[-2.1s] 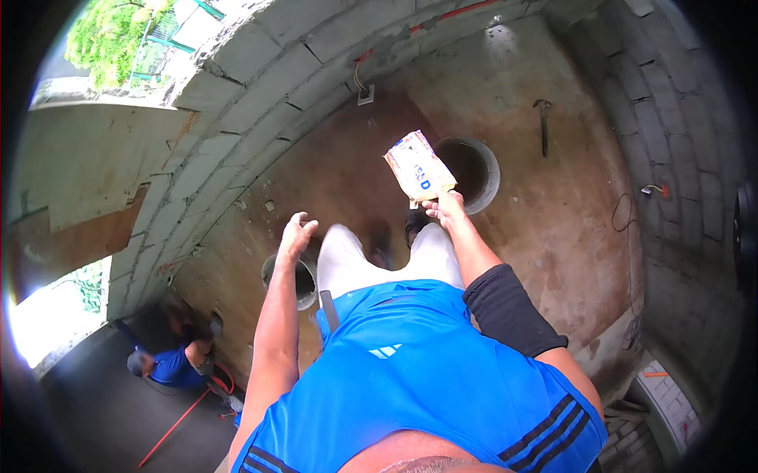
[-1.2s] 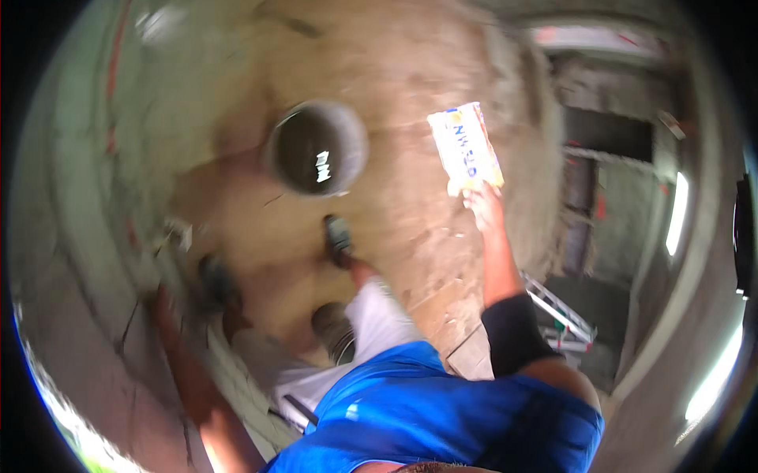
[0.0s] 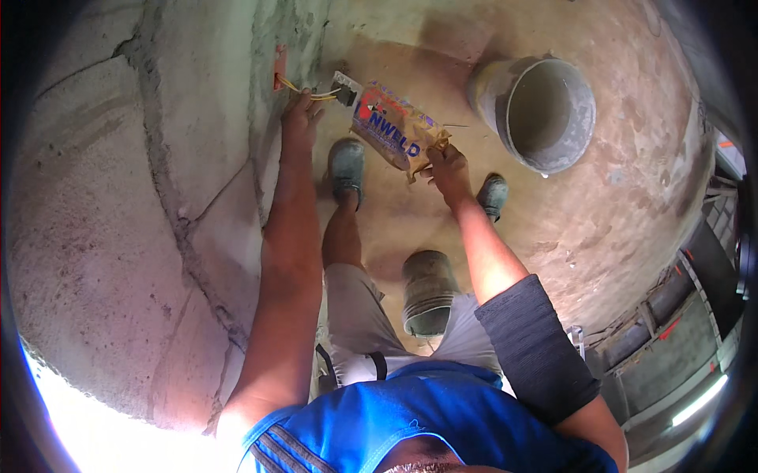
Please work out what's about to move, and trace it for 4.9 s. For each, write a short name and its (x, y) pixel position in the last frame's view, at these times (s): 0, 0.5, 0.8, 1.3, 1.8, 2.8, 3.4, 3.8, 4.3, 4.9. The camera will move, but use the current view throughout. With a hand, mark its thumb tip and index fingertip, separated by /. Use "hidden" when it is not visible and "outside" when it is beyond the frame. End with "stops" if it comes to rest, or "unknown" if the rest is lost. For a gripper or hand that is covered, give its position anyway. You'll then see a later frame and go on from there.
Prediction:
printed brown plastic bag: (397, 128) (388, 114) (376, 110) (359, 112) (352, 109) (350, 114) (318, 99) (281, 110) (329, 93) (325, 69)
left hand: (307, 92)/(308, 89) (303, 93)/(307, 91) (299, 93)/(304, 94) (319, 98)/(309, 93) (318, 101)/(305, 91) (303, 111)/(299, 113) (306, 78)/(321, 69) (265, 112)/(280, 96) (294, 104)/(300, 96) (333, 111)/(324, 113)
right hand: (432, 149)/(431, 155) (420, 130)/(419, 132) (414, 109)/(413, 114) (385, 105)/(387, 113) (362, 101)/(356, 110) (380, 100)/(376, 100) (387, 102)/(380, 97) (337, 95)/(335, 98) (328, 115)/(326, 114) (338, 99)/(332, 102)

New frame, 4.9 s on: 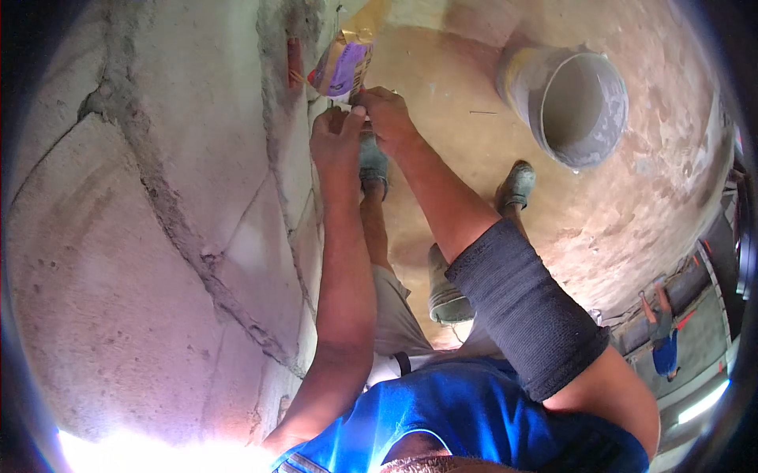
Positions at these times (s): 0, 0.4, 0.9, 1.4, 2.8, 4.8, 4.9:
printed brown plastic bag: (345, 64) (341, 85) (345, 85) (360, 95) (363, 100) (356, 112) (363, 107)
left hand: (358, 112)/(347, 113) (350, 113)/(337, 108) (336, 116)/(335, 112) (331, 115)/(329, 112) (323, 90)/(328, 88) (318, 93)/(320, 89) (324, 88)/(327, 83)
right hand: (361, 95)/(354, 97) (353, 121)/(358, 119) (323, 121)/(346, 77) (338, 125)/(345, 98) (365, 117)/(373, 123) (383, 100)/(383, 108) (389, 97)/(388, 104)

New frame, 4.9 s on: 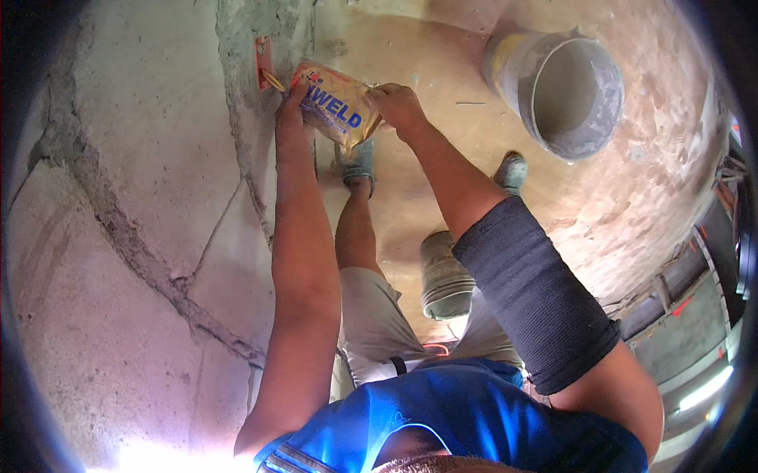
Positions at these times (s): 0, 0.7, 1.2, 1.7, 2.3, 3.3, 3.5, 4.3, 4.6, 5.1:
printed brown plastic bag: (336, 105) (326, 117) (312, 127) (303, 97) (289, 102) (289, 62) (271, 74) (316, 82) (316, 86) (310, 121)
left hand: (295, 89)/(298, 84) (324, 132)/(328, 124) (318, 134)/(301, 119) (310, 120)/(289, 111) (316, 107)/(286, 95) (283, 70)/(276, 67) (289, 76)/(273, 71) (298, 131)/(296, 128) (301, 127)/(308, 125) (308, 116)/(306, 115)
right hand: (362, 93)/(363, 100) (369, 115)/(372, 113) (341, 131)/(348, 125) (336, 99)/(328, 87) (286, 96)/(277, 85) (288, 83)/(283, 60) (271, 84)/(267, 66) (340, 45)/(342, 46) (329, 63)/(339, 64) (338, 125)/(338, 131)

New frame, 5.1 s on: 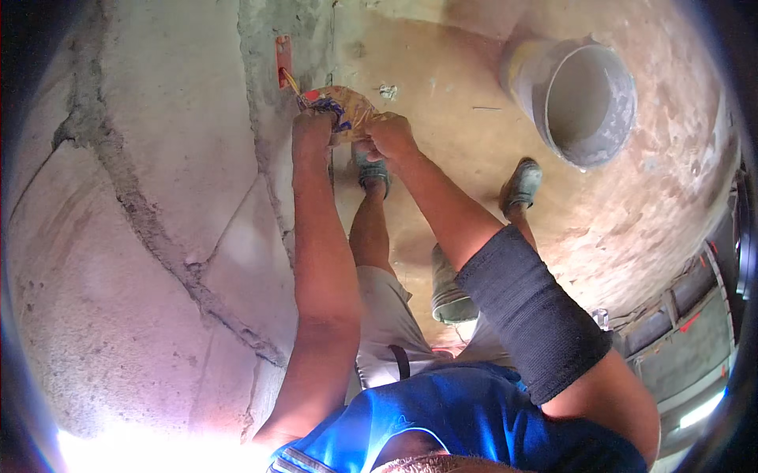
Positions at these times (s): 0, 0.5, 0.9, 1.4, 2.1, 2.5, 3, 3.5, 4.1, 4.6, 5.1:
printed brown plastic bag: (340, 112) (354, 91) (354, 84) (352, 76) stops
left hand: (337, 107)/(336, 106) (333, 140)/(361, 134) (347, 152)/(363, 148) (378, 250)/(360, 237) (456, 309)/(438, 294) (532, 273)/(511, 256) (614, 217)/(596, 204) (640, 192)/(624, 183) (700, 170)/(684, 161) (691, 210)/(674, 209) unknown
right hand: (366, 119)/(366, 124) (379, 70)/(390, 79) (385, 62)/(381, 72) (521, 206)/(521, 210) (613, 296)/(607, 289) (625, 313)/(618, 311) (722, 275)/(720, 263) (712, 239)/(708, 239) unknown

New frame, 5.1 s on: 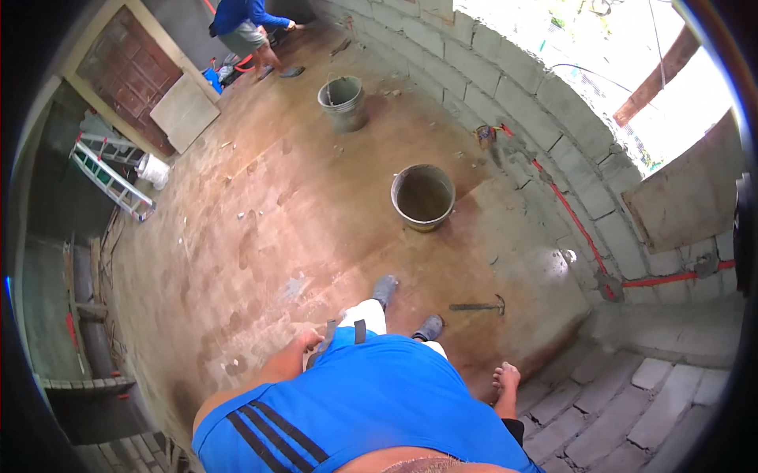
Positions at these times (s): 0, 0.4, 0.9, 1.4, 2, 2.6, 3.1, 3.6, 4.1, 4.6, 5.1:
left hand: (328, 337)/(319, 342) (315, 336)/(315, 337) (263, 367)/(267, 369) (276, 351)/(278, 349) (263, 357)/(267, 360) (200, 343)/(204, 344) (166, 319)/(166, 322) (137, 257)/(140, 260) (157, 194)/(160, 194) (192, 153)/(195, 154) (217, 168)/(222, 168)
right hand: (507, 364)/(504, 366) (462, 364)/(461, 367) (397, 326)/(399, 330) (349, 264)/(355, 266) (247, 222)/(252, 222) (209, 236)/(215, 234) (169, 222)/(172, 222) (172, 231)/(177, 235) (178, 197)/(182, 201) (168, 200)/(173, 205) (169, 213)/(176, 218)

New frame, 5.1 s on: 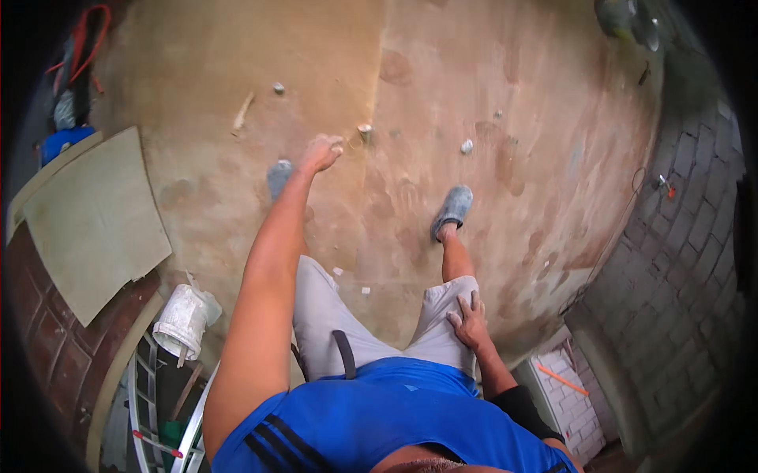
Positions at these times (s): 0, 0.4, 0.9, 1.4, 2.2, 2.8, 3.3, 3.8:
small spool of string: (365, 132) (365, 132) (362, 155) (370, 177) (181, 407) (212, 447) (211, 431) (105, 411)
left hand: (341, 153)/(339, 140) (361, 144)/(367, 136) (356, 176)/(358, 162) (371, 174)/(371, 172) (198, 356)/(209, 344) (208, 419)/(208, 415) (210, 404)/(207, 398) (107, 381)/(103, 373)
right hand: (451, 316)/(461, 299) (452, 320)/(463, 304) (454, 318)/(463, 303) (451, 317)/(461, 302) (256, 361)/(269, 351) (182, 378)/(196, 375) (143, 386)/(145, 385) (120, 382)/(121, 373)

